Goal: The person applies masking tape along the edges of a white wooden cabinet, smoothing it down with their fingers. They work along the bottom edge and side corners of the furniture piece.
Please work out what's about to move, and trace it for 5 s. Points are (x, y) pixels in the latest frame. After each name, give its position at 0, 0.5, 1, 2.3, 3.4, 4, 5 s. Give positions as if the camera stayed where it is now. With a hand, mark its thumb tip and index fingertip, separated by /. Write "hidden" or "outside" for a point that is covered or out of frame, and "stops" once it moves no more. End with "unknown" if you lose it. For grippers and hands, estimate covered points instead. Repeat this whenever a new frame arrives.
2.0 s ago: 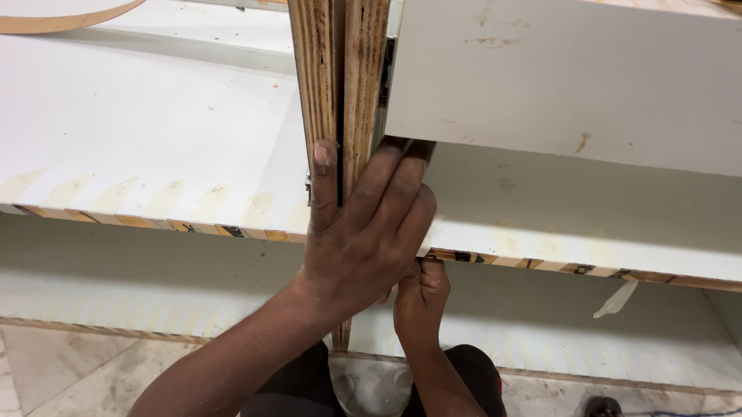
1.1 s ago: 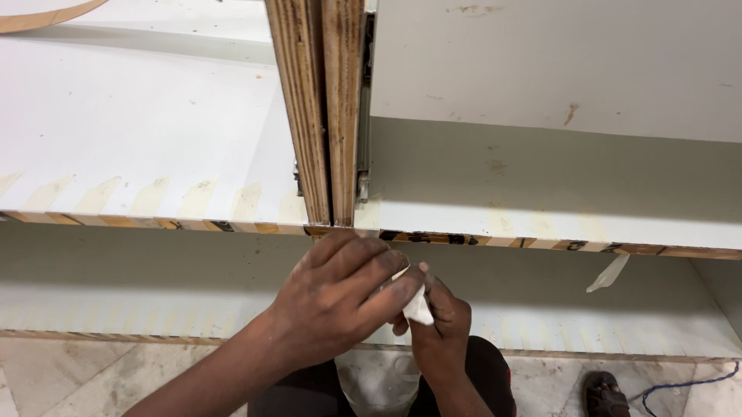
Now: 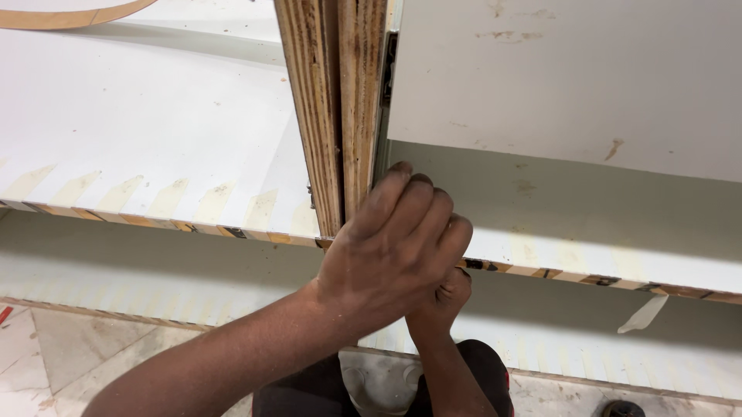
roll of cream masking tape: hidden hidden hidden (458, 328) (438, 287) hidden hidden
left hand: (446, 226)/(422, 235) (425, 210)/(428, 201) (410, 238)/(413, 211) (454, 357)/(452, 312) (458, 231)/(459, 213) (443, 243)/(459, 218) (448, 260)/(461, 224)
right hand: (414, 262)/(415, 278) (410, 252)/(408, 273) (418, 250)/(406, 254) (451, 351)/(464, 312) (451, 276)/(454, 257) (440, 270)/(442, 264) (436, 246)/(435, 245)

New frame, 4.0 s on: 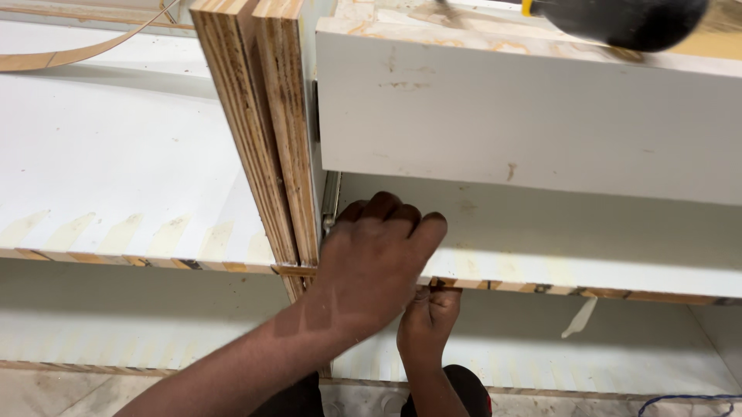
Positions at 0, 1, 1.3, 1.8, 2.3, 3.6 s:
roll of cream masking tape: hidden hidden hidden hidden outside (716, 308)
left hand: (411, 256)/(423, 232) (417, 271)/(426, 238) (394, 262)/(409, 230) (373, 252)/(374, 237) (342, 245)/(353, 233) (567, 301)/(570, 280)
right hand: (417, 285)/(418, 279) (414, 263)/(413, 263) (406, 270)/(401, 265) (387, 266)/(380, 259) (663, 338)/(722, 342) (640, 310)/(694, 303)

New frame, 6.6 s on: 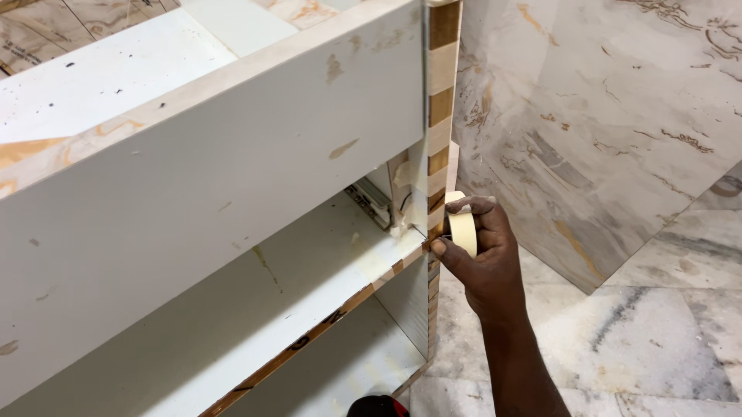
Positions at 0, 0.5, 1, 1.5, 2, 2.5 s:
roll of cream masking tape: (460, 226) (478, 234) (375, 313) (336, 323) (267, 370) (257, 376)
right hand: (436, 241)/(455, 209) (452, 237)/(476, 216) (326, 344)/(341, 333) (294, 345)/(294, 327) (228, 380)/(236, 374) (229, 375)/(237, 368)

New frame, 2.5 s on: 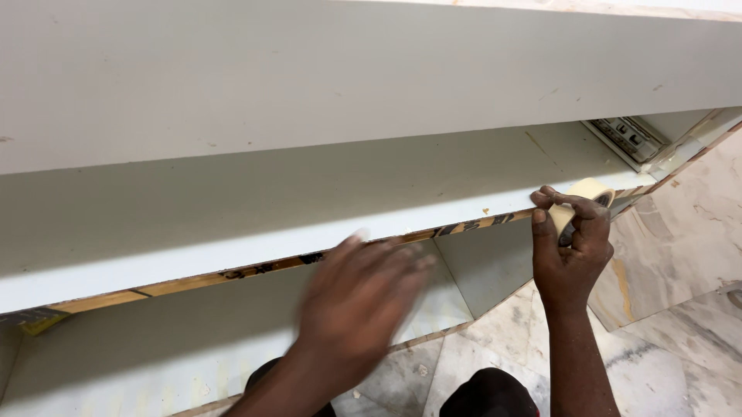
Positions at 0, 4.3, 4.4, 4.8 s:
roll of cream masking tape: (581, 206) hidden hidden (386, 317)
left hand: (401, 291)/(412, 270) (11, 295)/(51, 287) (142, 292)/(169, 290) (360, 324)/(371, 301)

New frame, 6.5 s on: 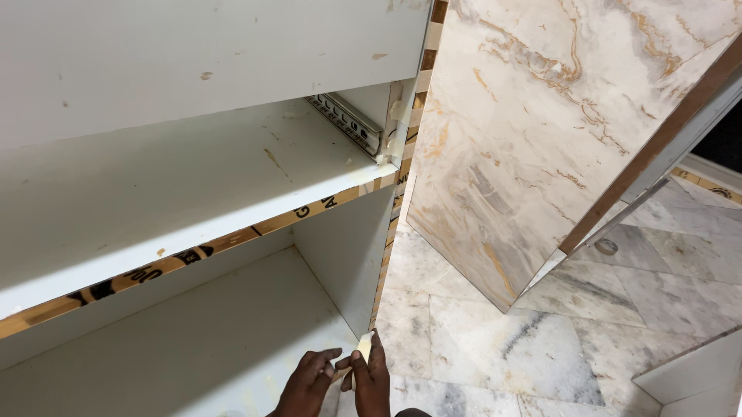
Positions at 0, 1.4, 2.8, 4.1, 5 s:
roll of cream masking tape: (362, 353) (418, 176) (368, 301) (336, 315) (323, 242)
left hand: (327, 360)/(338, 351) (291, 349)/(294, 359) (284, 383)/(284, 401) (326, 302)/(319, 278) (327, 180)/(314, 168)
right hand: (356, 350)/(371, 332) (400, 182)/(405, 174) (357, 302)/(370, 271) (332, 315)/(343, 280) (329, 217)/(316, 227)

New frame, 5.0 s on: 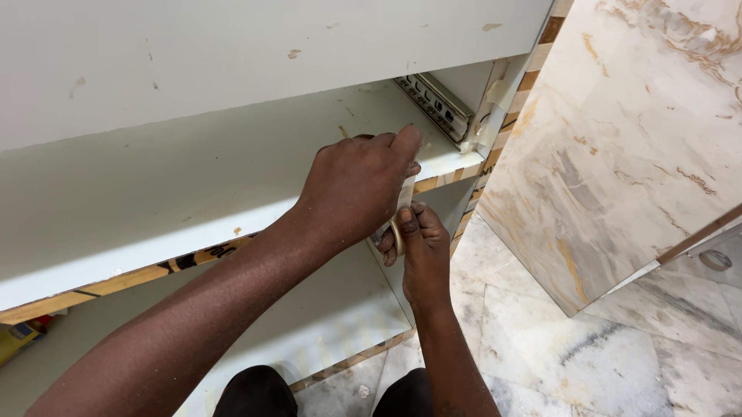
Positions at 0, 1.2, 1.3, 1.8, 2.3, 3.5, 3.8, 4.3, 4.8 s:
roll of cream masking tape: (398, 234) hidden hidden hidden (402, 257) (369, 250) (366, 245) hidden hidden
left hand: (412, 170)/(398, 154) (395, 202)/(396, 182) (394, 201)/(395, 182) (402, 208)/(396, 180) (401, 211)/(411, 176) (364, 178)/(349, 175) (363, 180)/(347, 173) (355, 193)/(350, 174) (354, 221)/(341, 193)
right hand: (407, 208)/(391, 216) (393, 205)/(389, 215) (394, 203)/(390, 215) (370, 210)/(380, 192) (422, 227)/(422, 213) (371, 232)/(379, 215) (368, 227)/(373, 216) (367, 211)/(364, 200) (376, 222)/(365, 202)

